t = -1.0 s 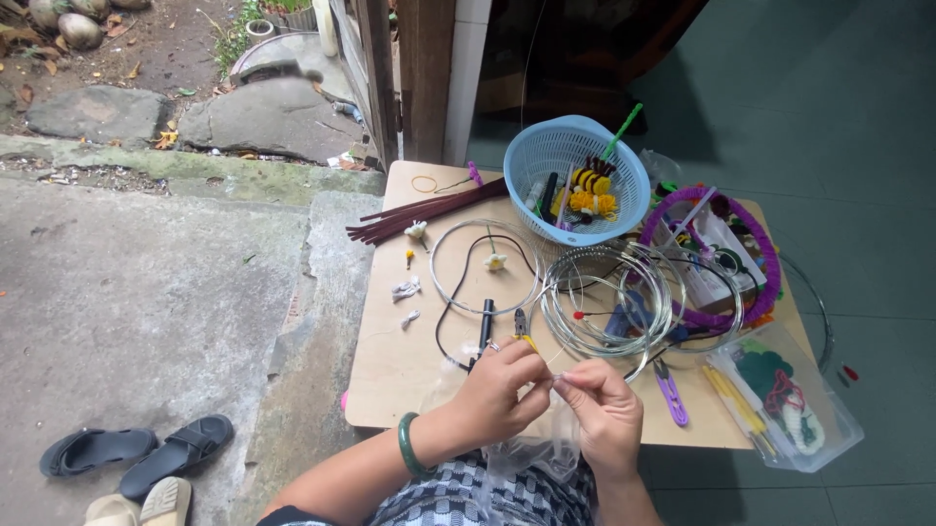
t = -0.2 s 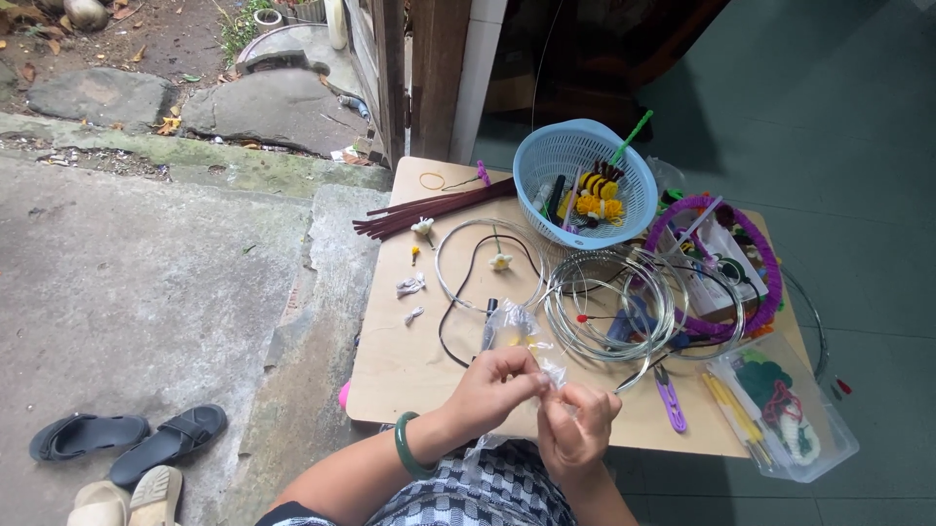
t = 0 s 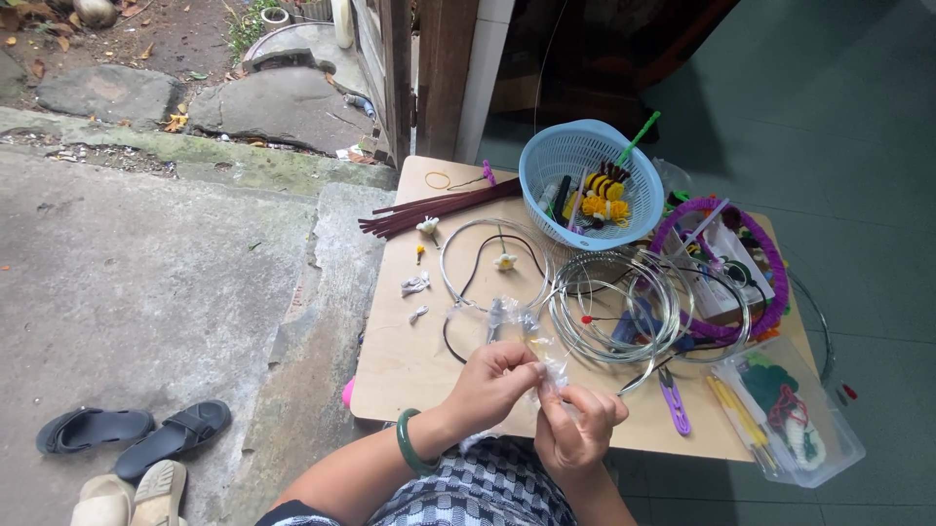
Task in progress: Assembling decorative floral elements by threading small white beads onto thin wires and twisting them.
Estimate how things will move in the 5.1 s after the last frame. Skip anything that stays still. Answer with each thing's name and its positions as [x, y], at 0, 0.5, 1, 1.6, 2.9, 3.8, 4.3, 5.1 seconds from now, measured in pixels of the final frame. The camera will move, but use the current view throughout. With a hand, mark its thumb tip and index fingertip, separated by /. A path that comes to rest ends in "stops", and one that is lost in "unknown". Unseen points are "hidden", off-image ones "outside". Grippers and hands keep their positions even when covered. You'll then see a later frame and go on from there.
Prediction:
clear plastic bag: [512, 339] [525, 397] [521, 356] [533, 384] [483, 441] [488, 419] [481, 400] [462, 346]
left hand: [541, 366]/[533, 384] [541, 378]/[540, 385] [531, 368]/[520, 388] [532, 363]/[521, 369] [551, 411]/[545, 413] [556, 411]/[541, 415] [539, 395]/[541, 395] [531, 407]/[533, 394]
right hand: [542, 396]/[540, 390] [546, 387]/[548, 382] [534, 399]/[537, 390] [523, 396]/[528, 376] [579, 411]/[580, 426] [584, 408]/[579, 424] [595, 394]/[571, 383] [557, 379]/[558, 406]

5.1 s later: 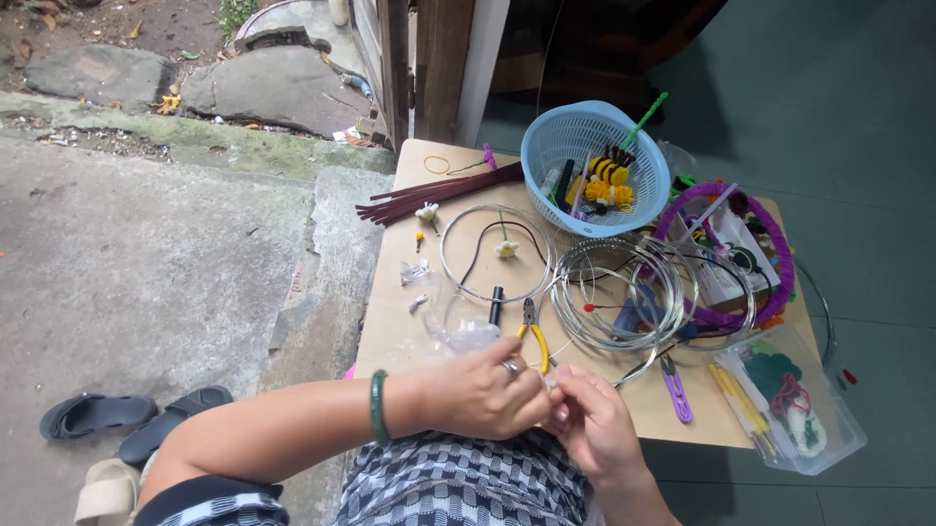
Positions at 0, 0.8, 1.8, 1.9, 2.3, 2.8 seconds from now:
clear plastic bag: [468, 339] [476, 367] [517, 318] [508, 321] [507, 355] [502, 405]
long thin wire: [544, 66] [541, 56] [663, 128] [661, 129] [591, 135] [616, 127]
left hand: [538, 400]/[540, 387] [500, 293]/[505, 297] [551, 347]/[574, 352] [550, 352]/[565, 359] [556, 333]/[560, 333] [547, 356]/[544, 357]
right hand: [563, 370]/[565, 398] [563, 184]/[565, 190] [600, 349]/[595, 357] [609, 338]/[606, 351] [572, 380]/[572, 394] [588, 349]/[557, 316]

